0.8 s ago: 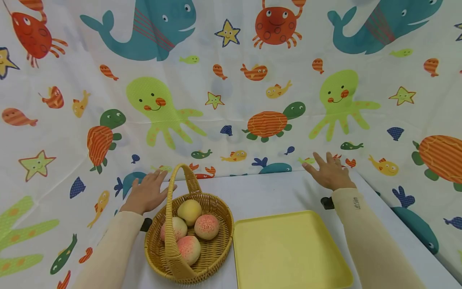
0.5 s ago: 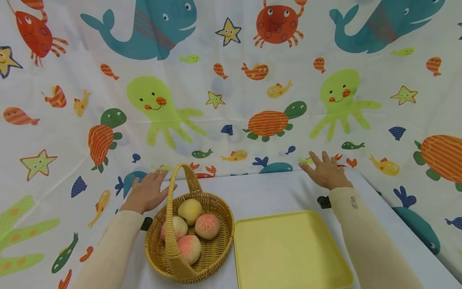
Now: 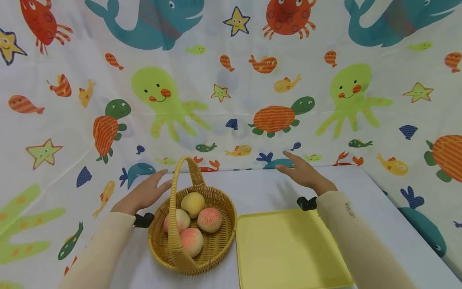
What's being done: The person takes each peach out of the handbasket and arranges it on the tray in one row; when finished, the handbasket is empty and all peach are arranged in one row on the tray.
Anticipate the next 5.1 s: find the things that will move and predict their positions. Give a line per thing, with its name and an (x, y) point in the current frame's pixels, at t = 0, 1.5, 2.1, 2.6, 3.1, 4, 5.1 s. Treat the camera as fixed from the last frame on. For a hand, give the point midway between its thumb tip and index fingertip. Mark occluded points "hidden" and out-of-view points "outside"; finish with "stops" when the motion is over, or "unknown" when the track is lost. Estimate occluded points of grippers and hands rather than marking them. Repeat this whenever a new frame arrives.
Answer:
pink speckled peach: (209, 220) (209, 220) (207, 221) (207, 222) (208, 226) (219, 208) (250, 219)
left hand: (165, 176) (158, 216) stops
right hand: (276, 159) (200, 207) (200, 220) (200, 224) (201, 228) (212, 209) (241, 219)

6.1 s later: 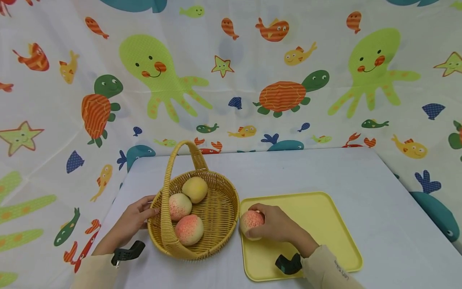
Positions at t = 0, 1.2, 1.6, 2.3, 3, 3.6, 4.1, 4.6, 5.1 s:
right hand: (243, 223) (245, 227) (245, 227) (245, 228) (246, 229) (245, 230) (245, 229) (246, 227) (245, 202)

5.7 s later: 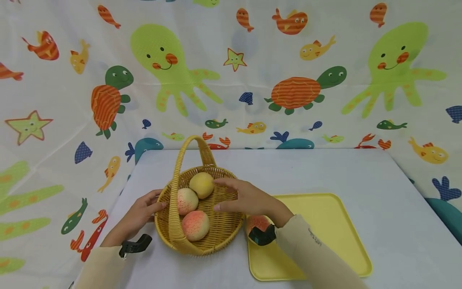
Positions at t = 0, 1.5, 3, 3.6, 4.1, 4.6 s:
rosy pink peach: (195, 226) (195, 227) (203, 225) (206, 227) (206, 227) (208, 220)
right hand: (208, 194) (183, 225) (193, 226) (196, 227) (198, 228) (200, 222)

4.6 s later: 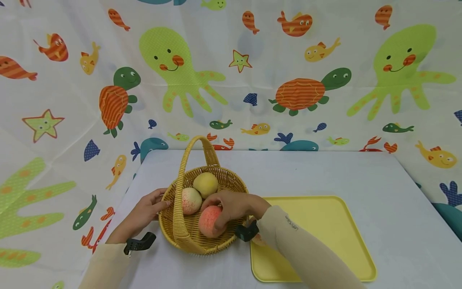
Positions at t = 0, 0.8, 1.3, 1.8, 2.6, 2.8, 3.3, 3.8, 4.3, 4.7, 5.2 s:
rosy pink peach: (212, 222) (226, 210) (242, 205) (261, 204) (281, 211) (283, 213) (286, 218) (286, 221) (287, 222) stops
right hand: (204, 223) (218, 209) (234, 202) (254, 201) (276, 208) (278, 210) (280, 214) (281, 217) (282, 219) stops

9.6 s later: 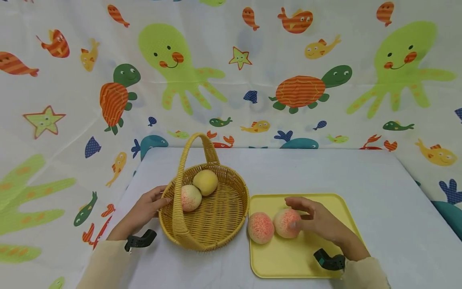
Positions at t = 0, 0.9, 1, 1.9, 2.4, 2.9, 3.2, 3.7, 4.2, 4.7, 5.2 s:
pale peach with pink blush: (190, 197) (190, 197) (190, 197) (190, 197) (188, 198) (188, 195) (188, 197) (186, 207) (187, 213) (193, 218) (198, 219)
right hand: (285, 211) (218, 181) (209, 179) (175, 185) (170, 186) (170, 180) (171, 184) (173, 208) (173, 219) (180, 222) (188, 222)

